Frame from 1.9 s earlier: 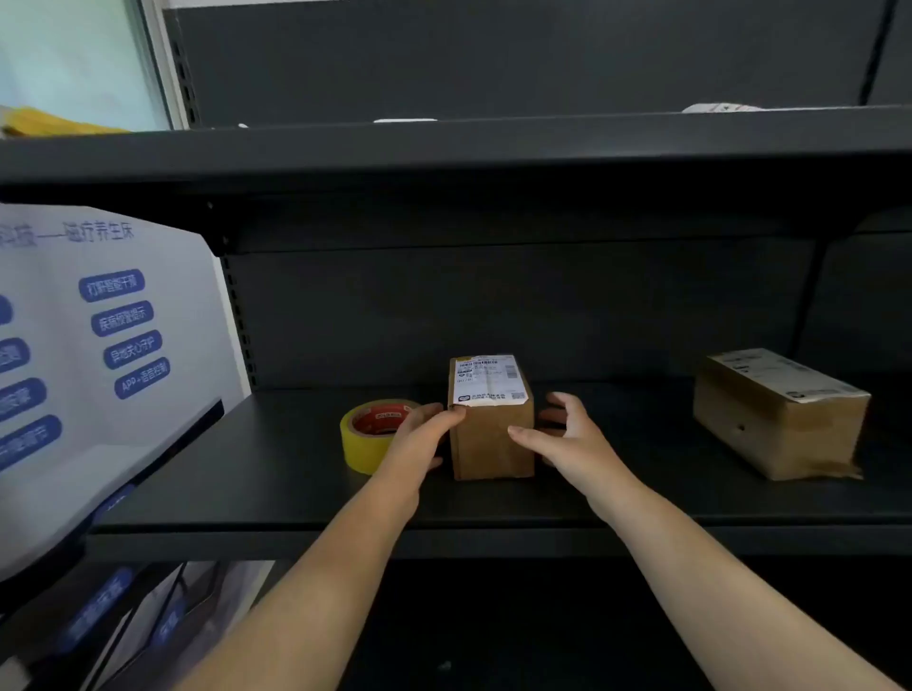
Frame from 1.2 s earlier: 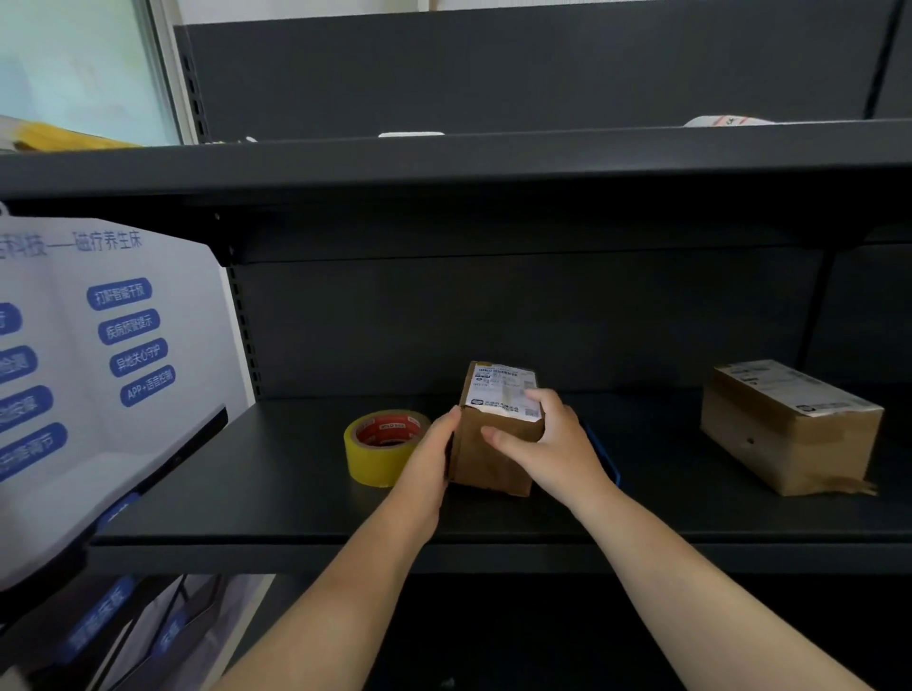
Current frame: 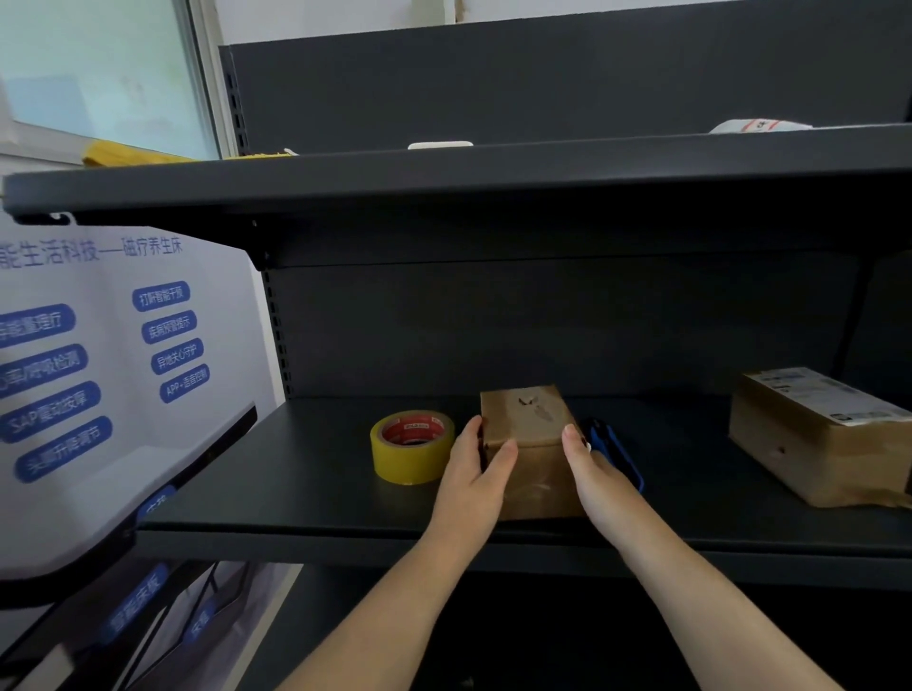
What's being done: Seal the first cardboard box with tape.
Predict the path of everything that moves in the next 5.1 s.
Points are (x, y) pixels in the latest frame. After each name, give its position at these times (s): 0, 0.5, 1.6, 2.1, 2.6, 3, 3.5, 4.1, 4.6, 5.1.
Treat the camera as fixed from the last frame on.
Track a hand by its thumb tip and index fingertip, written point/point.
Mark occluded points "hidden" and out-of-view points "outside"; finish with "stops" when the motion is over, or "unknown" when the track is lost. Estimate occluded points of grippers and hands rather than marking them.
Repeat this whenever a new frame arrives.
cardboard box with printed logo: (532, 453) (538, 425) stops
yellow tape roll: (412, 446) (414, 442) (447, 408) (481, 456) (442, 458) (458, 450) (603, 443) (583, 475) (562, 469) (557, 477)
left hand: (513, 436)/(492, 405) (450, 463)/(418, 424) (495, 467)/(473, 439) (556, 507)/(503, 507) (532, 512)/(475, 522) (532, 515)/(503, 476) (669, 501)/(599, 410) (600, 469)/(597, 444) (578, 427)/(584, 444) (572, 449)/(581, 457)
right hand: (564, 419)/(568, 450) (580, 410)/(595, 396) (517, 376)/(513, 335) (520, 349)/(514, 333) (513, 409)/(474, 380) (520, 370)/(500, 392) (543, 382)/(550, 390) (513, 368)/(515, 366) (514, 372)/(514, 370) (518, 387)/(515, 384)

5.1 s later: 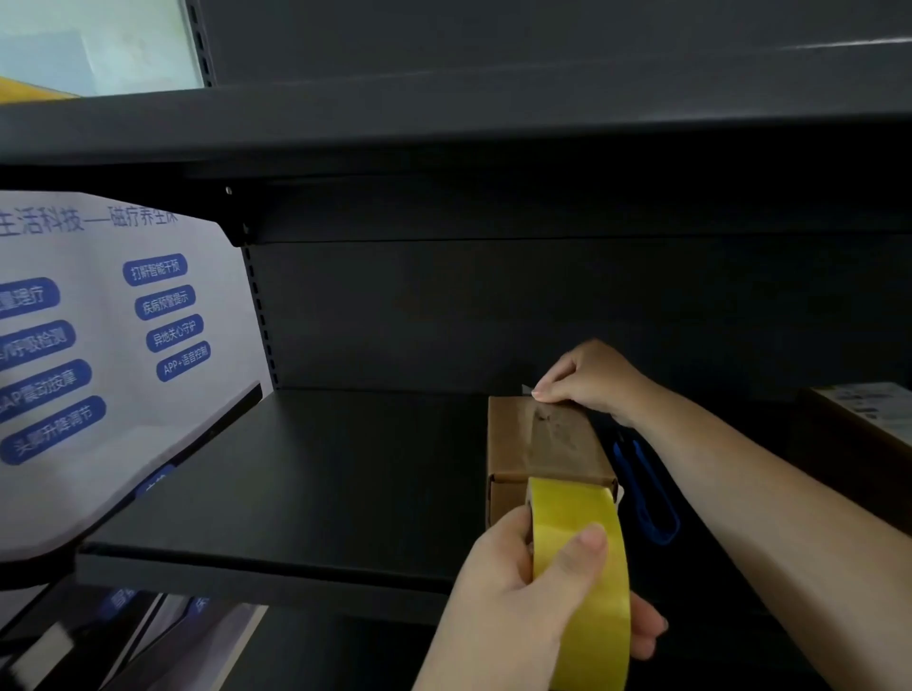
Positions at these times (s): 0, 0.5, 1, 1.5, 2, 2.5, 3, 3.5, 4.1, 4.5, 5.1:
cardboard box with printed logo: (549, 456) (549, 456) (549, 456) (549, 456) (549, 468) (546, 499) (525, 500) (523, 477) (520, 447) (515, 443) (512, 445)
yellow tape roll: (579, 584) (573, 588) (576, 585) (552, 591) (543, 588) (489, 610) (451, 633) (441, 592) (475, 577) (499, 535) (508, 616)
left hand: (601, 527)/(609, 519) (604, 541)/(602, 520) (601, 530)/(590, 517) (583, 539)/(574, 526) (570, 555)/(577, 543) (517, 574)/(534, 561) (447, 557)/(486, 578) (454, 529)/(503, 545) (512, 516)/(524, 524) (550, 502)/(549, 479) (520, 539)/(541, 552)
right hand: (529, 394)/(526, 391) (499, 388)/(504, 354) (481, 378)/(507, 386) (464, 433)/(463, 408) (502, 382)/(519, 393) (593, 661)/(541, 458) (544, 639)/(519, 468) (534, 567)/(529, 408) (532, 438)/(545, 384) (547, 387)/(534, 381) (535, 354)/(519, 402)

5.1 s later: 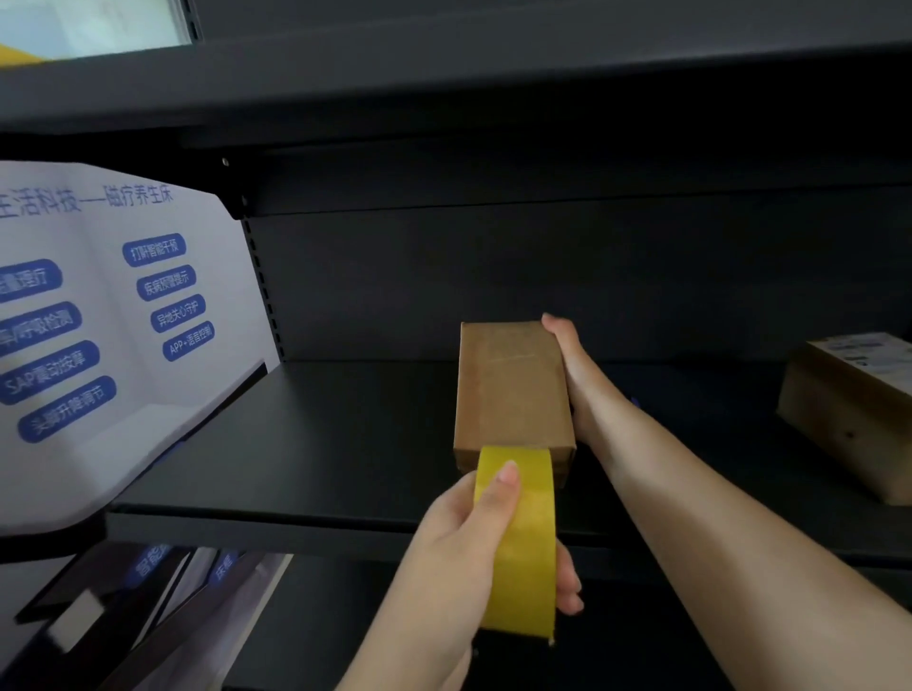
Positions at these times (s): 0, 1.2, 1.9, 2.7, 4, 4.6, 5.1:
cardboard box with printed logo: (514, 399) (514, 446) (511, 417) (524, 400) (503, 395) (509, 375) (509, 375)
yellow tape roll: (514, 541) (465, 540) (481, 535) (529, 573) (483, 490) (501, 479) (499, 483)
blue utility knife: (634, 439) (634, 439) (634, 439) (634, 439) (634, 439) (634, 439) (651, 424)
left hand: (524, 470)/(543, 488) (486, 523)/(510, 502) (503, 483)/(520, 483) (551, 506)/(571, 519) (511, 453)/(474, 416) (533, 435)/(518, 372) (530, 411)/(516, 371)
right hand: (536, 315)/(521, 362) (536, 532)/(535, 403) (526, 402)/(541, 343) (547, 316)/(519, 360) (482, 396)/(501, 346) (506, 326)/(507, 329) (624, 428)/(644, 420)

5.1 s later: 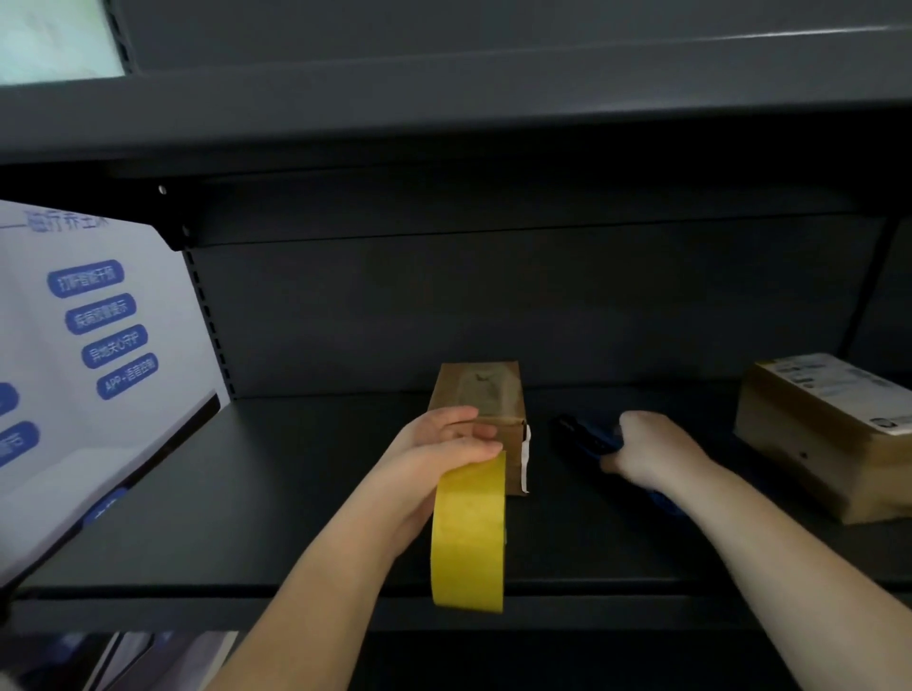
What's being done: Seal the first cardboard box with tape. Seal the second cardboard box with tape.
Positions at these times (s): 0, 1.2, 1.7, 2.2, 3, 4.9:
yellow tape roll: (469, 531) (471, 529) (461, 526) (460, 522) (440, 538) (656, 494)
blue utility knife: (620, 459) (563, 448) (627, 471) (696, 473) (696, 473) outside
left hand: (499, 453)/(482, 408) (497, 458)/(482, 401) (486, 449)/(474, 399) (488, 451)/(475, 396) (478, 467)/(468, 406) (711, 530)/(657, 447)
right hand: (592, 457)/(611, 448) (578, 454)/(568, 441) (611, 467)/(607, 474) (449, 410)/(441, 379) (447, 422)/(439, 380) outside

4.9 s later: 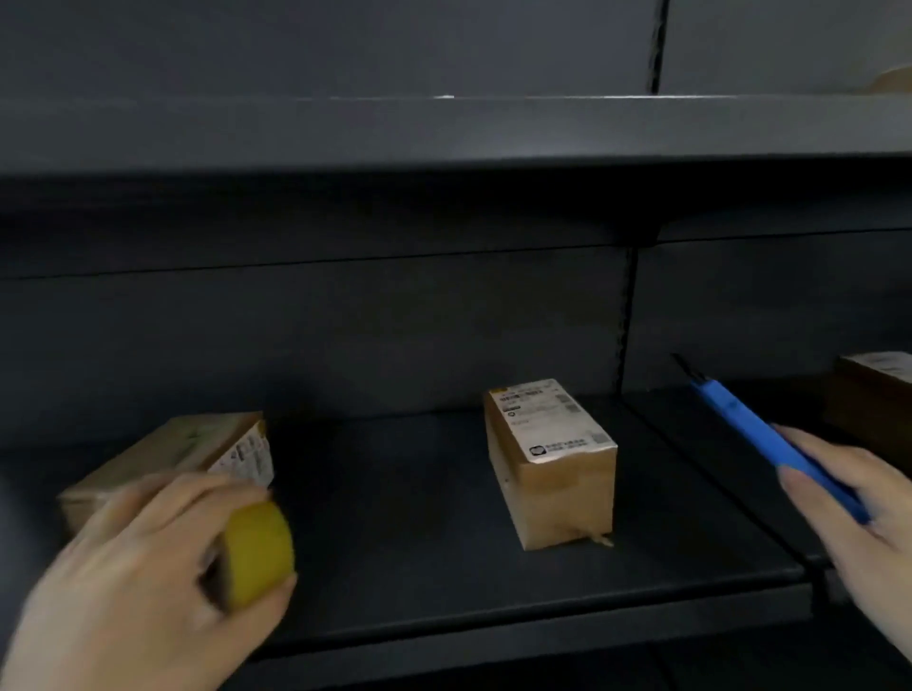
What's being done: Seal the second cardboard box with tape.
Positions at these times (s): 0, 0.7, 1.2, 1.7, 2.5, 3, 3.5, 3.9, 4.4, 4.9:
yellow tape roll: (247, 553) (366, 519) (349, 498) (371, 510) (371, 510) (371, 510) (371, 510) (383, 489) (494, 463) (524, 455)
blue utility knife: (772, 442) (706, 465) (686, 456) (746, 477) stops
cardboard box with small hole: (550, 462) (550, 462) (550, 462) (550, 462) (541, 431) (549, 474) (553, 480) stops
left hand: (287, 588)/(269, 499) (429, 488)/(405, 482) (432, 473)/(437, 472) (503, 462)/(482, 453) (560, 493)/(480, 425) (553, 473)/(489, 423) (441, 437)/(400, 427) (429, 504)/(409, 496) (521, 499)/(495, 516) (557, 499)/(526, 512)
right hand: (778, 469)/(761, 415) (707, 479)/(705, 441) (694, 474)/(691, 434) (623, 448)/(595, 384) (588, 548)/(601, 412) (585, 498)/(559, 500) (632, 462)/(639, 410) (631, 472)/(629, 409) (576, 402)/(507, 336) (565, 383)/(552, 371)

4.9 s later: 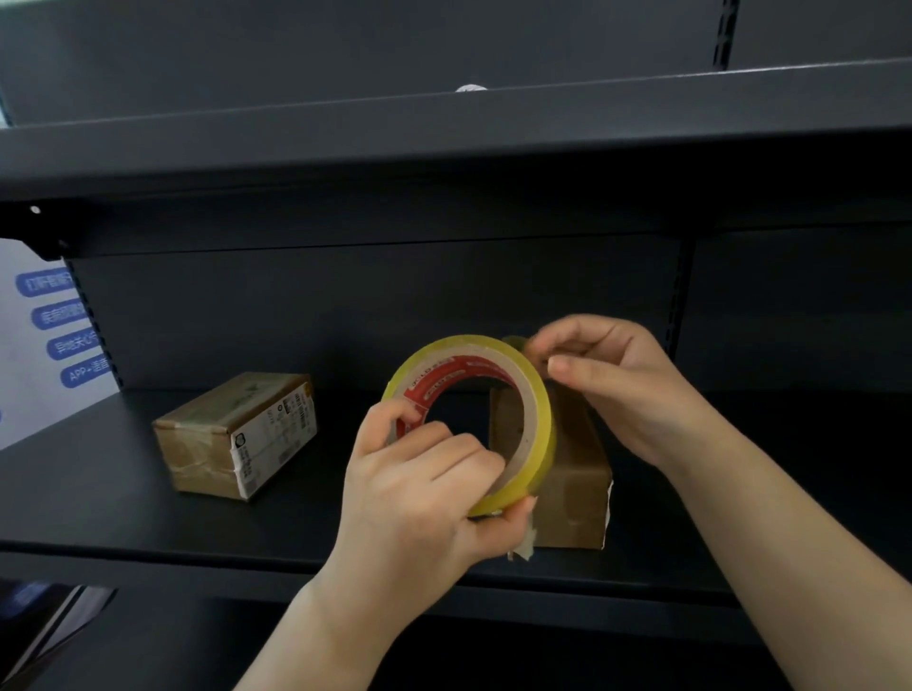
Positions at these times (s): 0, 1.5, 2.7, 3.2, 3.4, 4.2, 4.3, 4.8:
yellow tape roll: (469, 425) (539, 550) (531, 555) (519, 554) (513, 555) (505, 563) (504, 563) (466, 586)
left hand: (519, 474)/(486, 481) (573, 498)/(591, 510) (563, 534)/(573, 515) (552, 536)/(566, 524) (544, 542)/(560, 524) (545, 544)/(563, 533) (538, 543)/(561, 536) (517, 543)/(533, 569)
right hand: (535, 366)/(524, 353) (516, 366)/(518, 368) (533, 378)/(532, 385) (464, 397)/(493, 370) (476, 373)/(508, 375) (481, 441)/(479, 402) (485, 412)/(490, 379) (548, 381)/(534, 346)

